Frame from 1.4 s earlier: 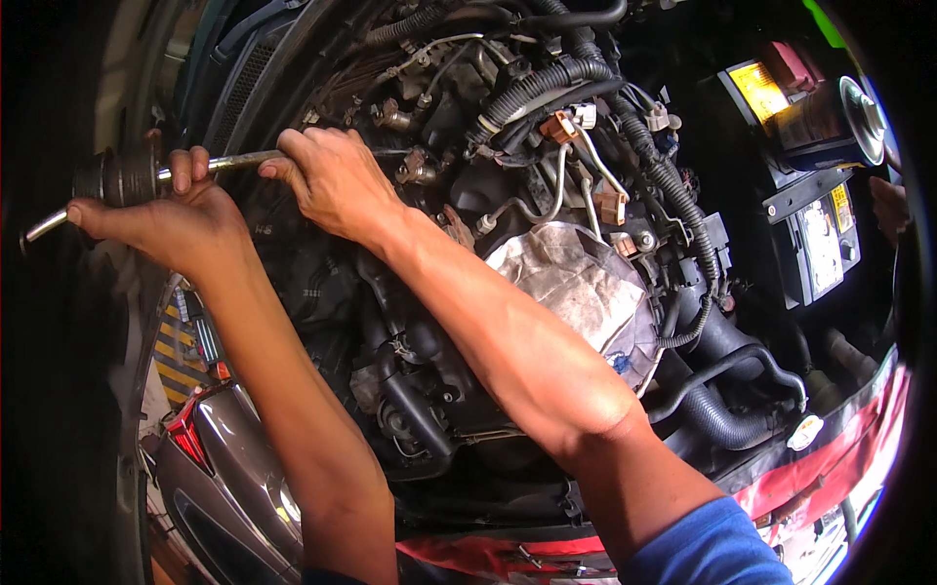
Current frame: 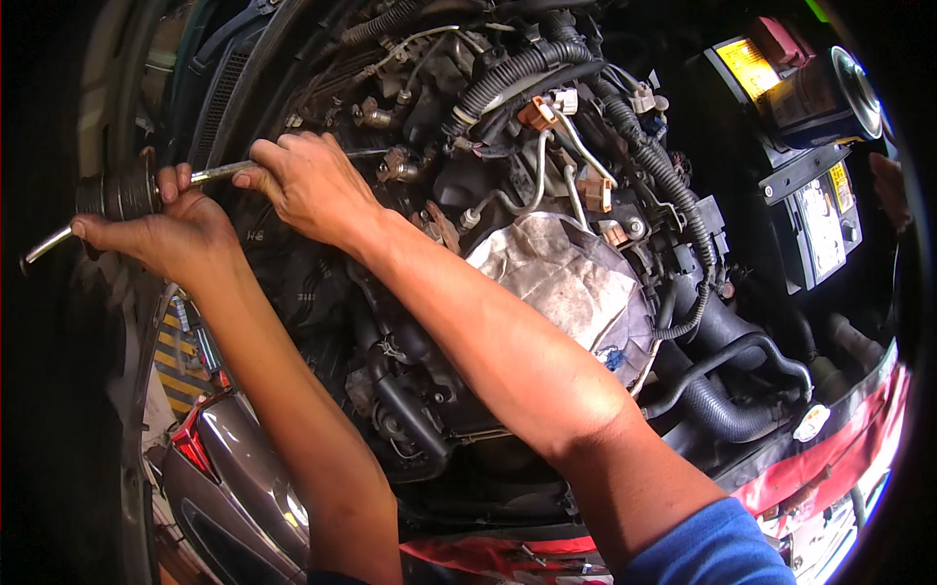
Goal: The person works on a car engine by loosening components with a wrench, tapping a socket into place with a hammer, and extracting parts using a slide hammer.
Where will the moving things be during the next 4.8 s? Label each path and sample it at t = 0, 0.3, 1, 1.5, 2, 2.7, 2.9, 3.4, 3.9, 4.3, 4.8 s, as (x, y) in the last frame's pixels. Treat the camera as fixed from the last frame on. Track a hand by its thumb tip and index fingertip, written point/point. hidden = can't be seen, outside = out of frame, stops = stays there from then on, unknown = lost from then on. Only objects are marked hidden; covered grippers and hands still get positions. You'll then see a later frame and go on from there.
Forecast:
slide hammer with round metal weights: (149, 189) (156, 176) (160, 171) (182, 162) hidden hidden hidden hidden hidden hidden hidden
left hand: (76, 240)/(121, 170) (87, 215)/(134, 158) (94, 206)/(134, 154) (109, 197)/(143, 136) (114, 226)/(154, 151) (179, 193)/(201, 131) (204, 150)/(220, 117) (188, 222)/(209, 134) (196, 258)/(214, 124) (203, 259)/(208, 127) (195, 229)/(218, 110)
right hand: (241, 180)/(268, 171) (239, 173)/(265, 167) (255, 172)/(284, 163) (224, 154)/(243, 143) (223, 134)/(208, 112) (245, 91)/(227, 103) (252, 89)/(228, 110) (220, 128)/(203, 139) (204, 124)/(201, 113) (211, 111)/(204, 129) (211, 111)/(207, 126)

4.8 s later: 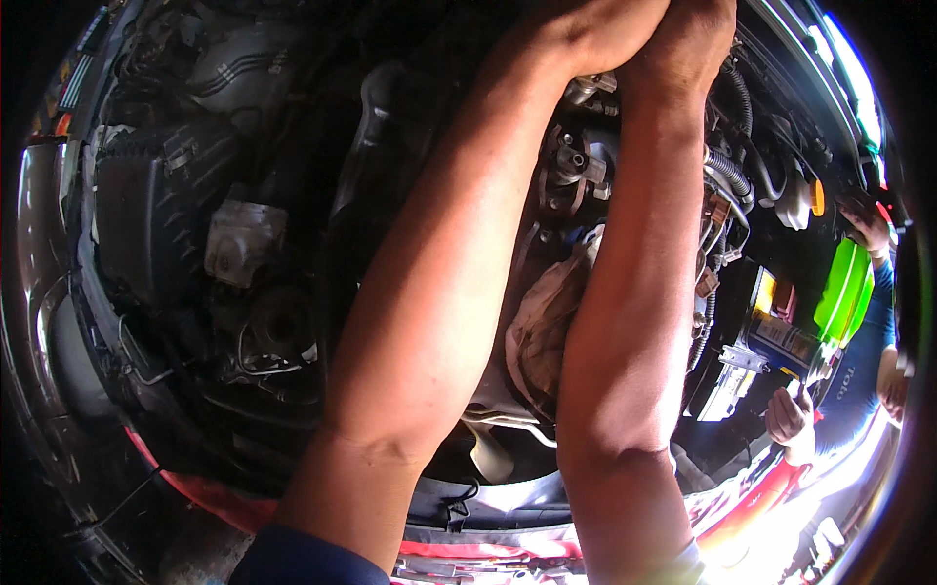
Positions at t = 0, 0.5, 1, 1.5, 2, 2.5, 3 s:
slide hammer with round metal weights: hidden hidden (702, 6) (724, 3) (741, 8) (804, 63) (828, 99)

